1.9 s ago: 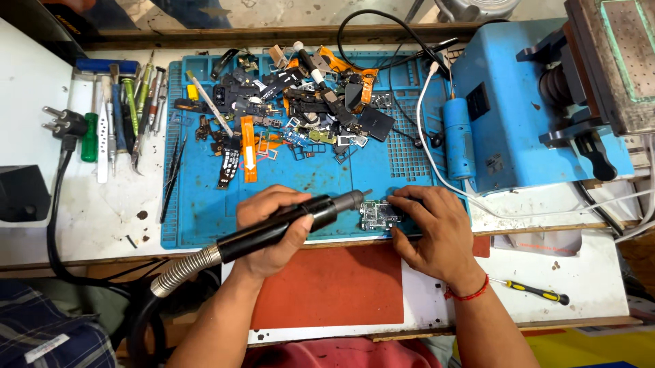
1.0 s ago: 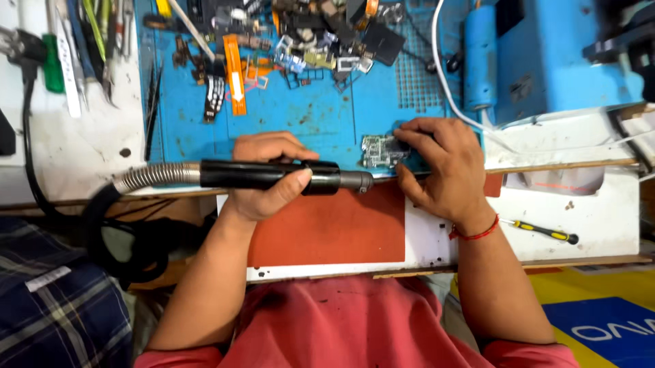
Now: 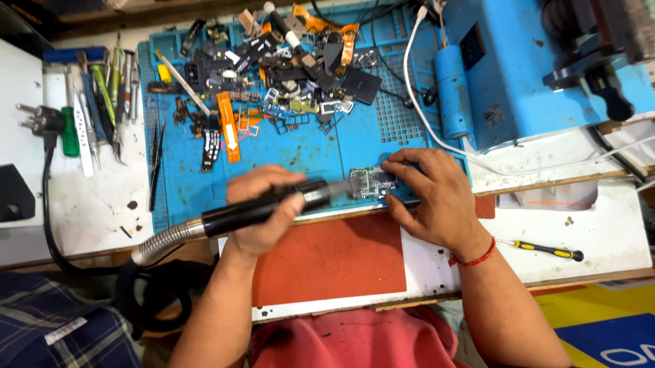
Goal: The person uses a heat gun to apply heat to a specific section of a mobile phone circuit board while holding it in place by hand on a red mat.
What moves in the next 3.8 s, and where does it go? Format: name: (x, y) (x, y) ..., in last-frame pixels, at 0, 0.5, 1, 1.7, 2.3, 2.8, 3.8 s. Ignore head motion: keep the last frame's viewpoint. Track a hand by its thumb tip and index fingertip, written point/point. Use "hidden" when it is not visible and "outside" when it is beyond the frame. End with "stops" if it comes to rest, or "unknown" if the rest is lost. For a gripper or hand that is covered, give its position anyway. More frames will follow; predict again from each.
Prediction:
black hot air gun with metal nozzle and hose: (266, 209) (269, 206) (264, 205) (273, 205) (279, 208) (281, 212) (288, 209)
left hand: (301, 202)/(301, 182) (306, 202)/(304, 182) (300, 199)/(300, 180) (310, 204)/(308, 180) (316, 208)/(314, 183) (315, 209)/(314, 184) (324, 215)/(322, 182)

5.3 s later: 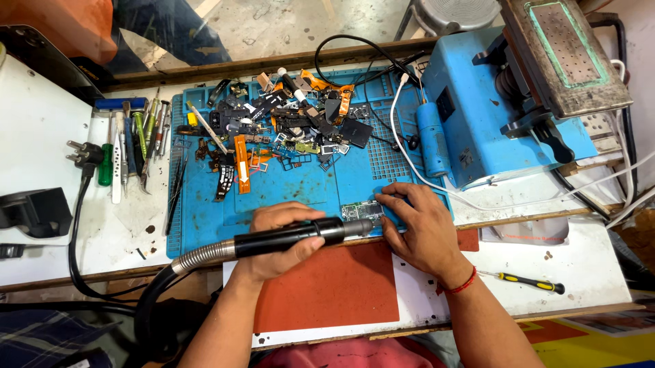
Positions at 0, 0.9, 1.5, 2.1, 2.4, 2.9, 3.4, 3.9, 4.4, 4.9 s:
black hot air gun with metal nozzle and hose: (289, 238) (272, 234) (266, 236) (265, 242) (263, 240) (272, 241) (263, 233) stops
left hand: (320, 241)/(319, 215) (300, 227)/(303, 214) (293, 225)/(294, 209) (297, 234)/(294, 218) (296, 232)/(294, 214) (303, 233)/(300, 216) (295, 225)/(294, 211) (293, 220)/(292, 207) (293, 222)/(296, 209) (298, 220)/(298, 208)

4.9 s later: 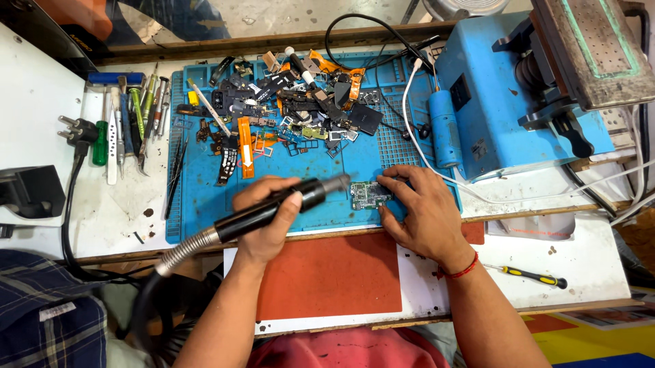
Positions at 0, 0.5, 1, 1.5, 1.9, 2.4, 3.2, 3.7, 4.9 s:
black hot air gun with metal nozzle and hose: (269, 211) (270, 211) (272, 213) (276, 215) (271, 211) (279, 212) (274, 220) (276, 216) (283, 210)
left hand: (304, 204)/(303, 192) (302, 205)/(302, 191) (303, 205)/(304, 192) (304, 205)/(305, 193) (303, 204)/(305, 190) (313, 209)/(309, 191) (310, 216)/(305, 197) (307, 209)/(308, 193) (318, 203)/(321, 192)

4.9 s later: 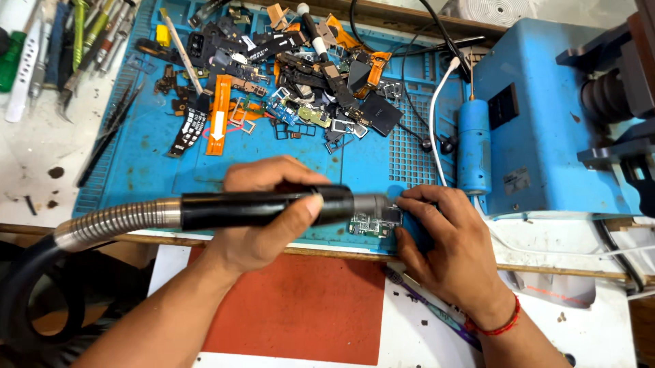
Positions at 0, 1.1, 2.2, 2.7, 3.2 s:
black hot air gun with metal nozzle and hose: (267, 209) (251, 215) (190, 184) outside hidden
left hand: (320, 208)/(324, 193) (310, 221)/(313, 197) (132, 206)/(171, 156) outside unknown
right hand: (400, 232)/(402, 201) (400, 229)/(400, 197) (421, 245)/(425, 219) (398, 223)/(401, 195) (426, 230)/(432, 204)

